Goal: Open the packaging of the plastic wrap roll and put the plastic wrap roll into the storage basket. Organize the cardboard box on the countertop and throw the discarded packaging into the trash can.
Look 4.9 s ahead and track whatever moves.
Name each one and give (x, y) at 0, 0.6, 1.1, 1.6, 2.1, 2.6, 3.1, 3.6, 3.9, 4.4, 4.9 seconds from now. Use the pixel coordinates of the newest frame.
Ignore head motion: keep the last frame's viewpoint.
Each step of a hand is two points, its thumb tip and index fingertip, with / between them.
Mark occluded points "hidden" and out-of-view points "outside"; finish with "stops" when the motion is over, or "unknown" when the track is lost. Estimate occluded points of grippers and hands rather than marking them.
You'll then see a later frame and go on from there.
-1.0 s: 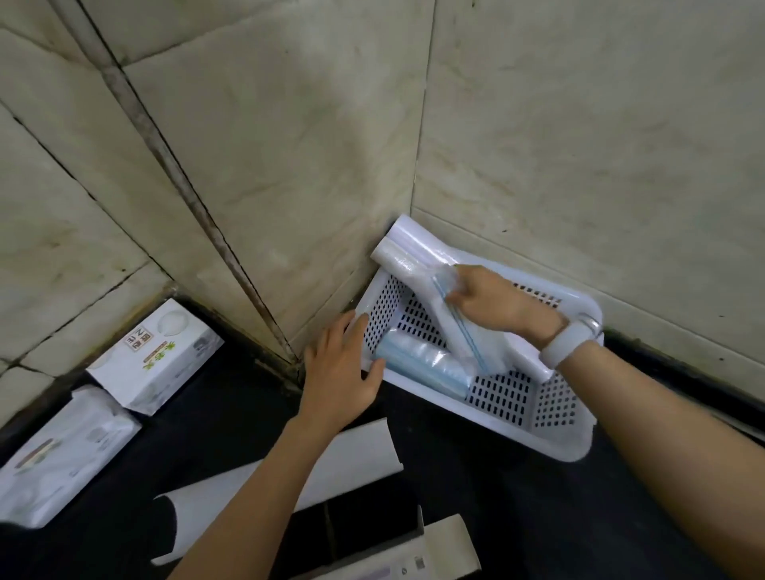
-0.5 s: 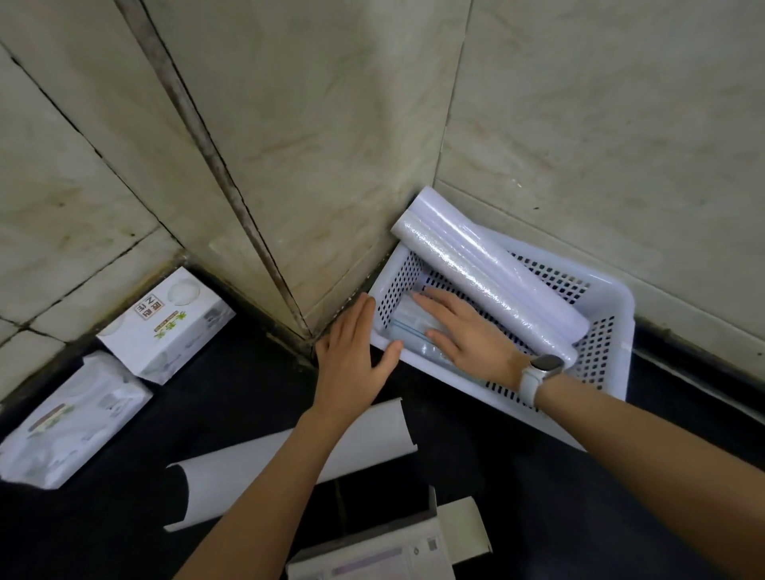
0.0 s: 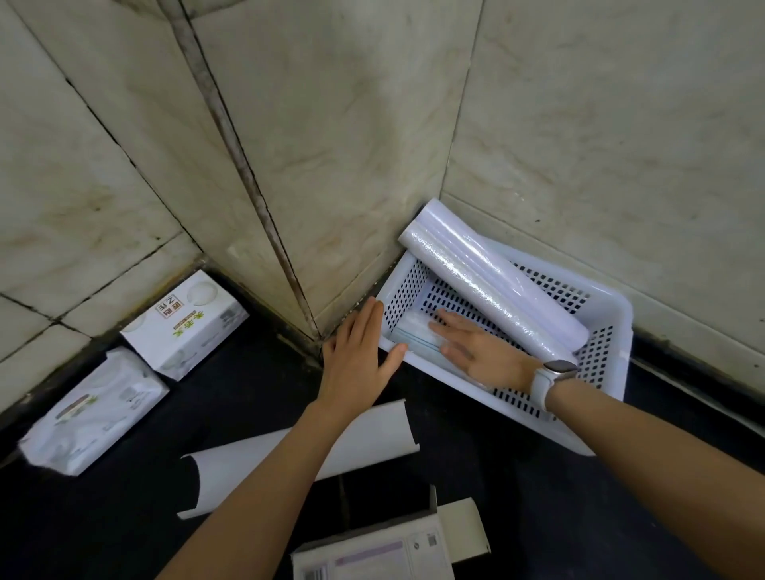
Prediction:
clear zip bags with blue strip: (428, 338) (449, 340) stops
crumpled soft white tissue pack: (93, 413) (93, 413) (93, 413) (90, 407) (91, 474) (89, 456) (100, 337) (145, 294) stops
left hand: (400, 343)/(376, 297) (228, 518)/(230, 483) (24, 572)/(12, 539) (44, 438)/(46, 430) (42, 508)/(16, 508) (36, 497)/(7, 504) (68, 402)/(64, 383) (109, 319)/(126, 298) (119, 307)/(115, 303) (131, 366)/(116, 338) (259, 519)/(232, 443)
right hand: (440, 346)/(429, 318) (358, 498)/(335, 486) (154, 463)/(147, 427) (175, 376)/(140, 322) (104, 437)/(89, 403) (142, 422)/(104, 400) (127, 275)/(130, 268) (193, 288)/(159, 264) (191, 270)/(175, 245) (191, 315)/(179, 298) outside/(348, 514)

